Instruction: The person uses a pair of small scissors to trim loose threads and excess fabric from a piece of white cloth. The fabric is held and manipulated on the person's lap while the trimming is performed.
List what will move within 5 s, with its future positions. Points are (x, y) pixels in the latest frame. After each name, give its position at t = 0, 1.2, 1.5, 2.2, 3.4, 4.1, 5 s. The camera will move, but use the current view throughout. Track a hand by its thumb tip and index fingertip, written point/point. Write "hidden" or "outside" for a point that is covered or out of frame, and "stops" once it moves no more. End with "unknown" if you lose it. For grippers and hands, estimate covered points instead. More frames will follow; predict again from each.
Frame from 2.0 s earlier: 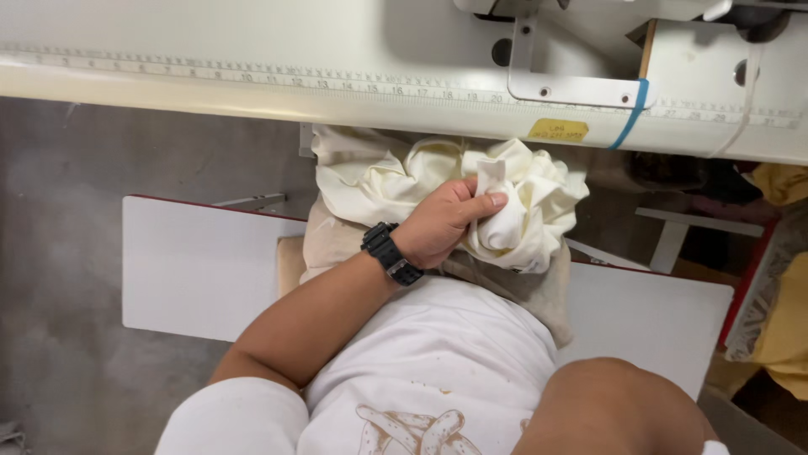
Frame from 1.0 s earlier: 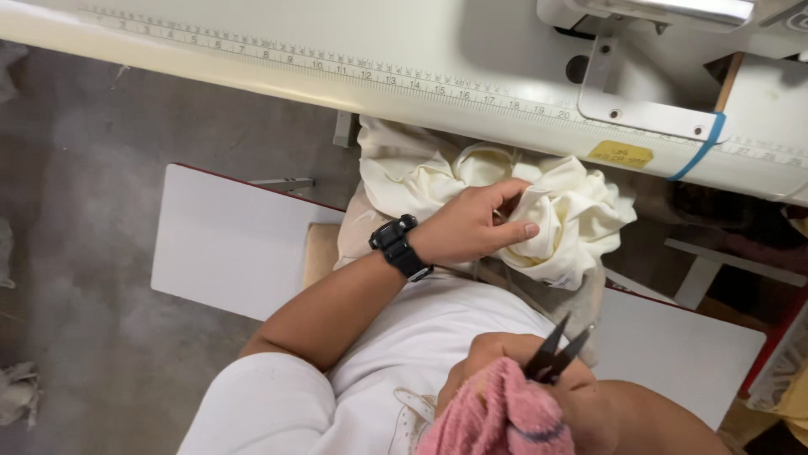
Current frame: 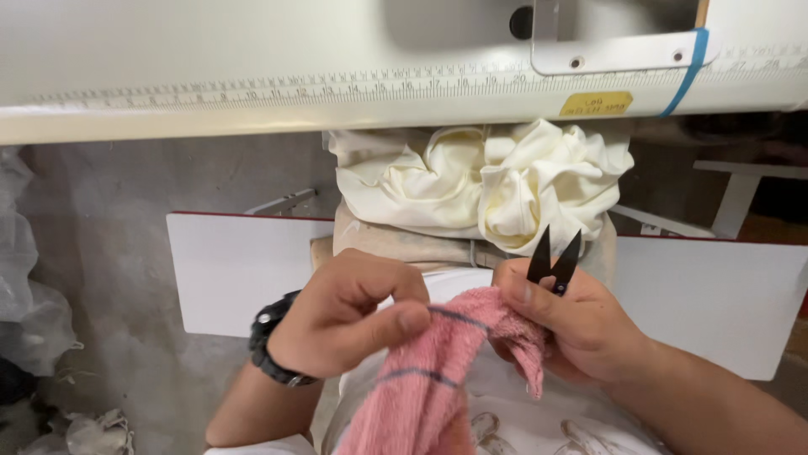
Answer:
small black thread snips: (550, 272) (599, 184) (586, 209) (539, 235) hidden hidden outside
pink towel with gray stripes: (429, 373) (390, 311) (384, 312) (382, 346) (390, 204) (433, 200) (572, 355)
left hand: (423, 310)/(405, 336) (428, 214)/(435, 239) (420, 210)/(427, 242) (429, 258)/(439, 240) (406, 155)/(409, 162) (408, 182)/(409, 178) (406, 234)/(402, 221)
right hand: (508, 278)/(525, 325) (532, 195)/(545, 181) (520, 224)/(514, 207) (462, 242)/(458, 231) (439, 121)/(463, 162) (494, 51)/(512, 95) (668, 301)/(643, 321)

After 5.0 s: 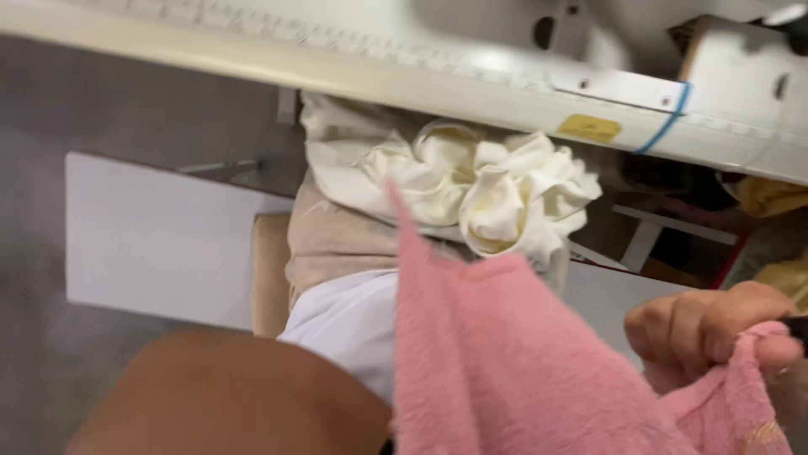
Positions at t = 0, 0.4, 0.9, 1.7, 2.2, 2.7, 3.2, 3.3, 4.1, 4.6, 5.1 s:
cream-white cloth: (461, 187) (461, 187) (461, 187) (468, 179) (481, 181) (475, 174) (468, 175) (465, 176) (454, 171) (459, 183) (468, 182)
small black thread snips: (795, 329) (665, 232) (561, 220) (569, 234) (580, 264) (591, 239) (539, 241) (551, 243) (561, 264) (703, 223) (600, 274)
pink towel with gray stripes: (530, 367) (37, 108) hidden hidden hidden hidden hidden hidden hidden hidden hidden
left hand: (368, 226)/(365, 212) (412, 192)/(407, 153) (491, 261)/(496, 202) (482, 219)/(495, 214) (515, 249)/(533, 244) (517, 228)/(530, 235) (528, 255)/(504, 249) (523, 259)/(496, 253) (513, 260)/(501, 250) (490, 256)/(487, 250) (524, 239)/(519, 261)
right hand: (662, 323)/(620, 340) (633, 219)/(631, 223) (543, 230)/(550, 212) (538, 232)/(540, 218) (545, 238)/(537, 239) (557, 232)/(549, 247) (537, 234)/(535, 224) (540, 247)/(540, 229) (527, 278)/(522, 280) (651, 218)/(650, 215) (547, 272)/(553, 259)

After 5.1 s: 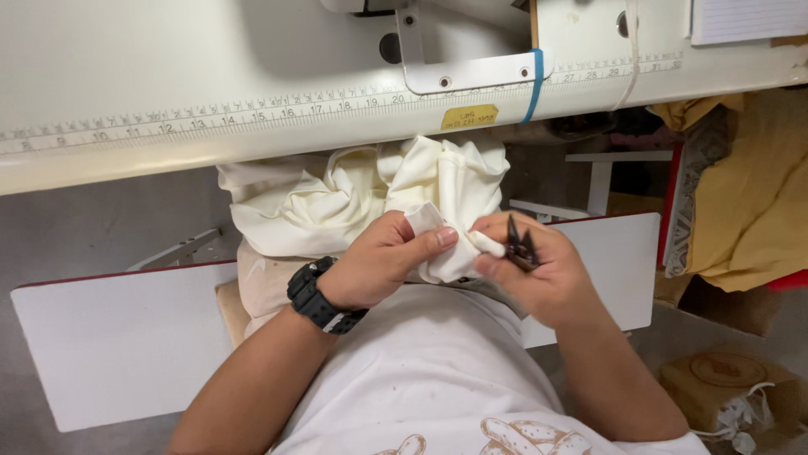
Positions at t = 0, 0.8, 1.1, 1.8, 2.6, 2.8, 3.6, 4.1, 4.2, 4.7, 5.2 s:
cream-white cloth: (385, 200) (401, 198) (403, 195) (408, 190) (407, 189) (406, 190) (410, 190) (396, 194) stops
small black thread snips: (520, 248) (569, 234) (557, 225) (545, 244) (541, 246) (539, 247) (549, 277) (535, 275) (525, 282) (591, 251) (549, 254)
left hand: (445, 238)/(450, 259) (474, 231)/(489, 229) (457, 225)/(473, 225) (471, 221)/(486, 237) (481, 230)/(492, 243) (485, 237)/(493, 242) (479, 272)/(513, 245) (491, 248)/(504, 256) (491, 253)/(501, 263) (482, 246)/(470, 267) (479, 247)/(467, 268)
right hand: (475, 261)/(477, 247) (532, 229)/(525, 236) (524, 212)/(517, 222) (534, 254)/(553, 217) (529, 256)/(548, 221) (531, 255)/(543, 228) (516, 253)/(505, 231) (507, 255)/(513, 259) (495, 269)/(511, 268) (539, 230)/(539, 220) (515, 227)/(501, 234)

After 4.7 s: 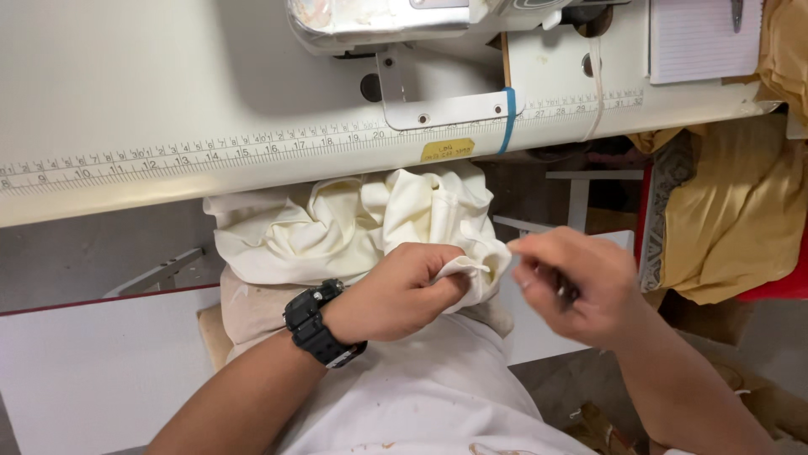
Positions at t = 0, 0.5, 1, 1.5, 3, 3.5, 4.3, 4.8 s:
small black thread snips: (562, 284) (524, 286) (539, 284) (533, 290) (511, 275) stops
left hand: (462, 277)/(450, 298) (458, 279)/(447, 299) (465, 290)/(456, 271) (471, 290)/(463, 279) (469, 258)/(446, 293) (470, 260)/(457, 295) stops
right hand: (514, 263)/(514, 254) (492, 260)/(479, 266) (495, 289)/(486, 297) (489, 279)/(486, 266) (510, 279)/(515, 257) (509, 282)/(513, 260) (506, 280)/(508, 259) (505, 281)/(510, 253)

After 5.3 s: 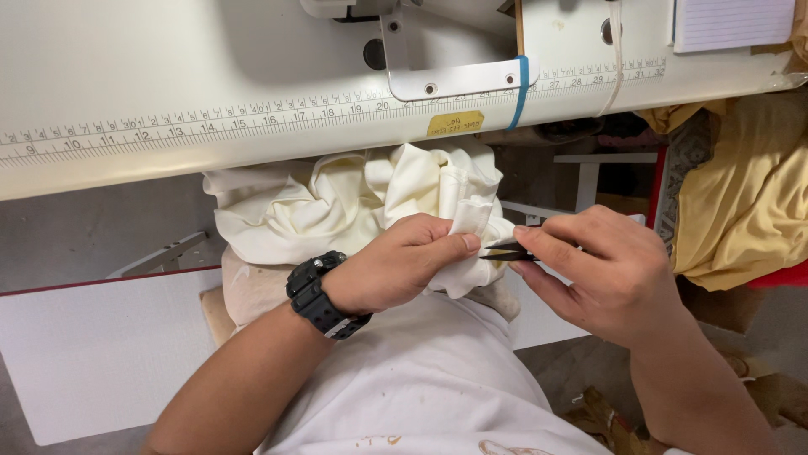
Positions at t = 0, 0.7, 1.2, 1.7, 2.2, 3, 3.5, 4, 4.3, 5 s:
small black thread snips: (515, 253) (520, 253) (521, 253) (516, 254) (516, 253) (519, 259) (523, 253) (582, 265) (558, 273) (546, 233)
left hand: (478, 239)/(460, 276) (478, 239)/(449, 275) (473, 233)/(452, 271) (478, 237)/(450, 273) (476, 238)/(443, 269) (483, 241)/(452, 270) (478, 246)/(460, 276) (477, 240)/(457, 276) (483, 242)/(457, 277) (485, 248)/(454, 282)
right hand: (517, 256)/(522, 235) (508, 267)/(515, 233) (511, 265)/(521, 234) (512, 262)/(517, 235) (509, 265)/(514, 233) (505, 272)/(518, 245) (505, 262)/(510, 241) (513, 270)/(536, 248) (490, 272)/(508, 254) (509, 248)/(501, 248)

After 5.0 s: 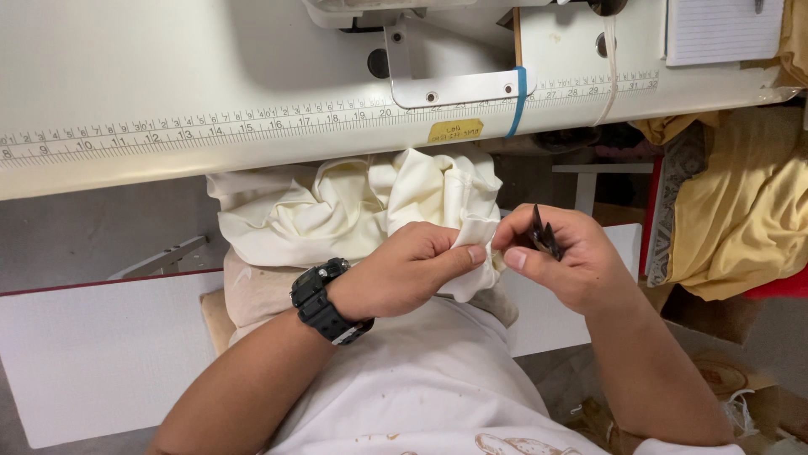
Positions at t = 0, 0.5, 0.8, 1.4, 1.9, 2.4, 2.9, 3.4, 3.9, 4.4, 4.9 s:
small black thread snips: (543, 236) (546, 286) (523, 293) (579, 205) (559, 250) (516, 248) (512, 249) (530, 269) (509, 248) (510, 271) (619, 178)
left hand: (484, 250)/(453, 283) (481, 246)/(452, 283) (482, 243)/(452, 282) (480, 239)/(451, 278) (458, 214)/(472, 238) (454, 205)/(472, 230) (456, 212)/(455, 256) (447, 222)/(453, 249) (446, 215)/(457, 239) (454, 217)/(456, 250) (457, 218)/(426, 253)
right hand: (507, 251)/(500, 251) (490, 274)/(494, 259) (489, 263)/(490, 272) (553, 187)/(556, 161) (510, 248)/(520, 240) (504, 253)/(510, 218) (512, 253)/(518, 233) (504, 288)/(510, 258) (499, 252)/(499, 226) (477, 254)/(478, 262) (592, 162)/(590, 175)

